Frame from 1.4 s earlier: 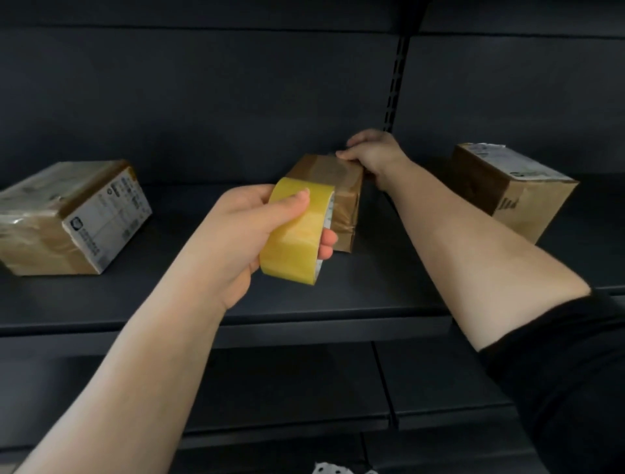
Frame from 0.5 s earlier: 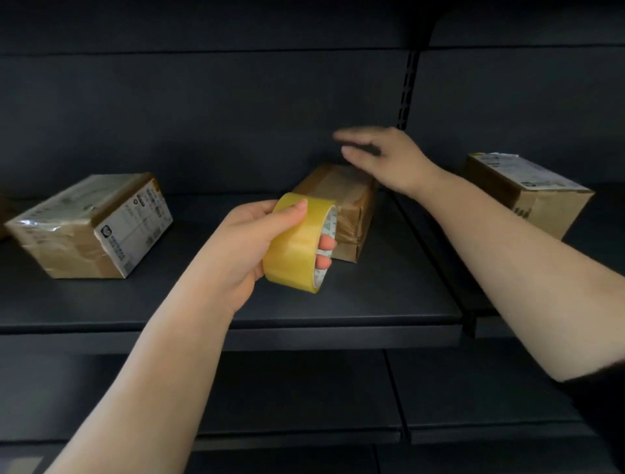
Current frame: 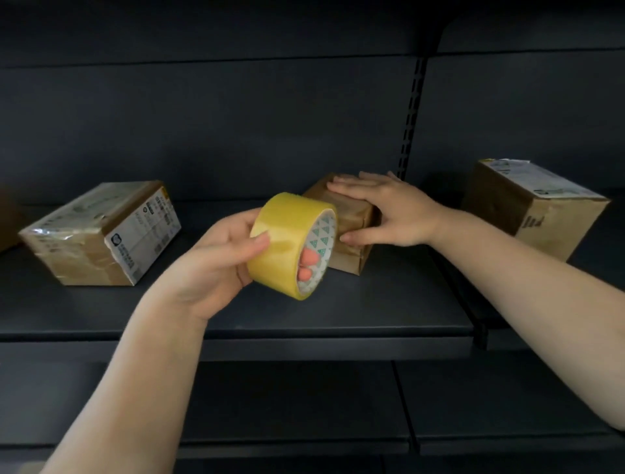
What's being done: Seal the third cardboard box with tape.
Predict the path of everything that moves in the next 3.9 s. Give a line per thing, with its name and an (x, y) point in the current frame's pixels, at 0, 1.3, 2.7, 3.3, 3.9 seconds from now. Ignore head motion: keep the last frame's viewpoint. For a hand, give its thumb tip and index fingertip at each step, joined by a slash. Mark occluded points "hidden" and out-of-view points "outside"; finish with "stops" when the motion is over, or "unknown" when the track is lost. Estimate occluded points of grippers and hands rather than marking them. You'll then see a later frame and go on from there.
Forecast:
yellow tape roll: (293, 245) (249, 249) (229, 257) (229, 251) (285, 217)
plain brown cardboard box: (344, 223) (339, 186) (359, 203) (357, 206) (367, 180)
left hand: (292, 228)/(314, 221) (270, 216)/(263, 227) (254, 227)/(247, 236) (230, 223)/(248, 237) (294, 191)/(295, 201)
right hand: (335, 244)/(326, 180) (341, 155)/(347, 171) (334, 196)/(344, 164) (339, 205)/(360, 193) (387, 135)/(389, 162)

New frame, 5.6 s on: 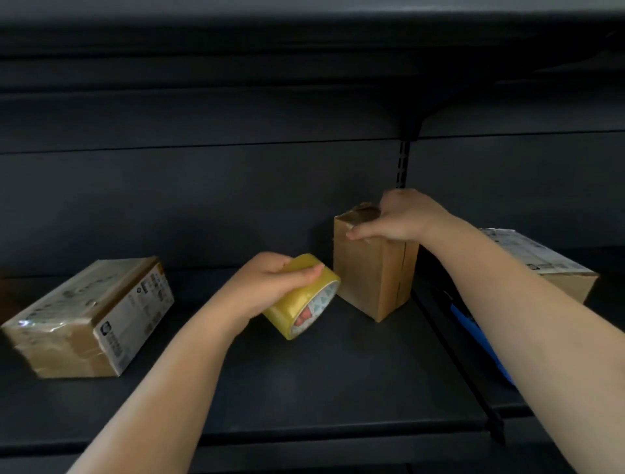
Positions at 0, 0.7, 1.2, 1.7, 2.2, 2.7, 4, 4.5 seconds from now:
yellow tape roll: (302, 296) (272, 306) (238, 337) (237, 342) (227, 356) (247, 328) (298, 305) (310, 292)
plain brown cardboard box: (375, 262) (373, 264) (375, 277) (369, 298) (354, 304) (347, 285) (366, 261) (369, 264)
left hand: (329, 267)/(321, 283) (268, 289)/(274, 299) (278, 290)/(253, 316) (280, 294)/(255, 318) (271, 300)/(247, 329) (262, 303)/(251, 320) (337, 268)/(321, 283) (320, 284)/(324, 287)
right hand: (343, 233)/(374, 205) (366, 216)/(382, 216) (391, 230)/(402, 241) (385, 251)/(390, 231) (319, 319)/(355, 253) (331, 279)/(347, 248) (364, 210)/(358, 211) (342, 229)/(365, 207)

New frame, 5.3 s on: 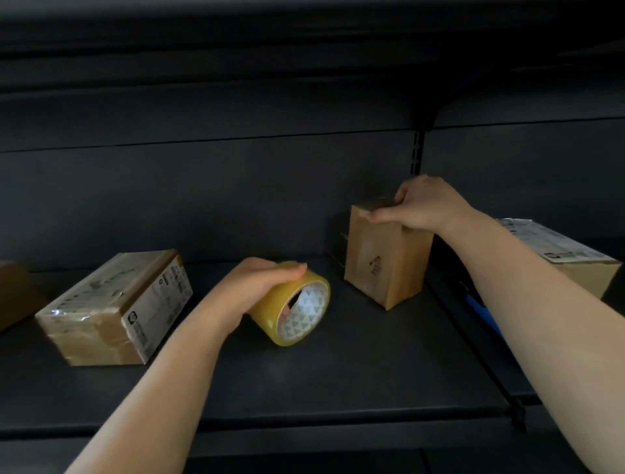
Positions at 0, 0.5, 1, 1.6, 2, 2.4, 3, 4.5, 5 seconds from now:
yellow tape roll: (290, 305) (267, 319) (279, 283) (255, 323) (244, 325) (243, 325) (267, 338) (275, 340) (275, 341)
plain brown cardboard box: (388, 253) (373, 251) (385, 256) (384, 276) (369, 282) (362, 285) (362, 270) (372, 268) (373, 268)
blue utility knife: (480, 311) (480, 311) (480, 311) (480, 311) hidden hidden hidden (375, 307) (361, 292)
left hand: (314, 264)/(304, 287) (276, 290)/(289, 297) (279, 234)/(269, 268) (283, 319)/(276, 308) (276, 319)/(269, 304) (270, 328)/(292, 266) (314, 286)/(326, 272) (309, 300)/(334, 264) (311, 301)/(338, 265)
right hand: (362, 216)/(391, 209) (375, 203)/(394, 205) (402, 210)/(412, 219) (409, 237)/(416, 251) (391, 234)/(382, 223) (333, 255)/(374, 264) (390, 222)/(400, 211) (379, 300)/(367, 295) (357, 290)/(339, 259)

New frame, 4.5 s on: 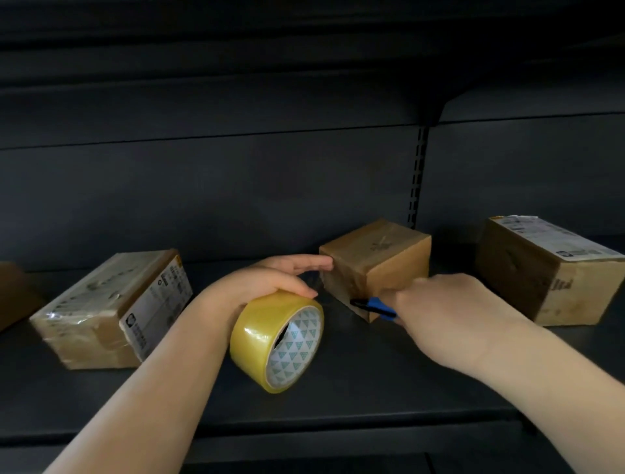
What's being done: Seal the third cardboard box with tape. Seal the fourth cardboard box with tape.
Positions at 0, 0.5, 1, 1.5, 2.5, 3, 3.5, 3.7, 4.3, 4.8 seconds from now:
yellow tape roll: (277, 342) (277, 342) (275, 344) (276, 342) (180, 349) (262, 352) (323, 355) (448, 345) (437, 330) (443, 333)
plain brown cardboard box: (376, 267) (378, 266) (372, 268) (369, 276) (306, 291) (326, 299) stops
blue utility knife: (381, 308) (367, 293) (486, 325) (496, 332) (512, 344) (512, 344) (582, 284) outside outside outside
left hand: (312, 301)/(337, 263) (314, 301)/(341, 264) (311, 302)/(339, 265) (314, 302)/(341, 263) (168, 270)/(177, 234) unknown
right hand: (384, 301)/(371, 295) (361, 291)/(343, 259) (438, 293)/(434, 298) (358, 241)/(359, 222) (284, 304)/(296, 248) (366, 271)/(374, 240) (545, 302)/(527, 264) outside outside (527, 262)/(530, 230)

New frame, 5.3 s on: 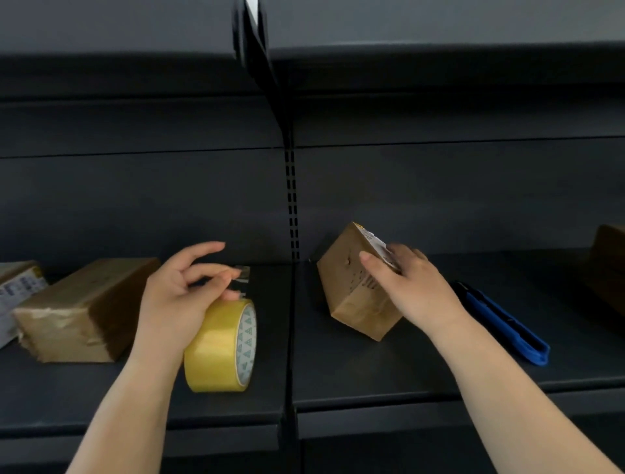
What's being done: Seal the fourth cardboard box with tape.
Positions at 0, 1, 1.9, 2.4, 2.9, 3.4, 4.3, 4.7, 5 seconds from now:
yellow tape roll: (221, 345) (261, 370) (284, 321) (292, 320) (304, 307) (339, 346) (342, 360) (346, 348) (340, 344)
cardboard box with white label: (361, 281) (334, 287) stops
left hand: (232, 274)/(229, 242) (279, 282)/(280, 247) (262, 306)/(280, 312) (296, 319)/(323, 314) (321, 315)/(329, 293) (366, 355)/(361, 319) (355, 333)/(373, 321) (363, 312)/(376, 307) (357, 308)/(368, 304)
right hand: (360, 248)/(379, 240) (297, 294)/(299, 276) (318, 234)/(318, 261) (328, 257)/(336, 268) (319, 237)/(323, 241) (331, 235)/(334, 247) (339, 232)/(345, 240) (341, 231)/(346, 232) (339, 234)/(342, 236)

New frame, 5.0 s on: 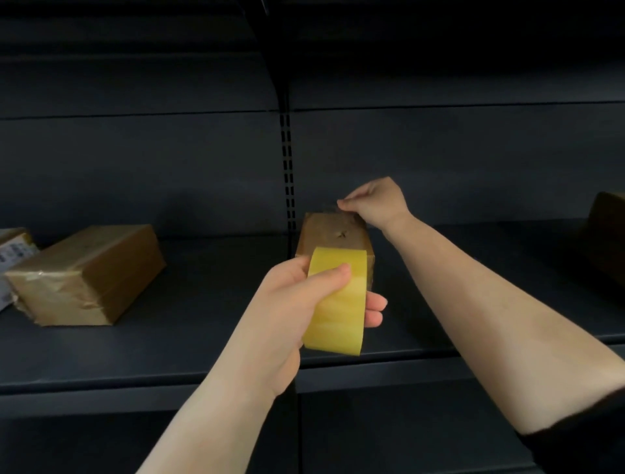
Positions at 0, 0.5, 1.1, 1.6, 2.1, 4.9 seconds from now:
yellow tape roll: (336, 300) (328, 303) (320, 304) (306, 306) (280, 304) (231, 244)
cardboard box with white label: (335, 242) (335, 242) (335, 242) (335, 242) (325, 256) (321, 252)
left hand: (354, 265)/(365, 262) (345, 271)/(352, 268) (337, 276)/(344, 270) (321, 283)/(329, 273) (299, 285)/(305, 273) (205, 218)/(217, 232)
right hand: (336, 201)/(339, 203) (334, 202)/(336, 205) (334, 198)/(333, 177) (334, 223)/(327, 211) (323, 276)/(317, 234) (308, 298)/(325, 201)

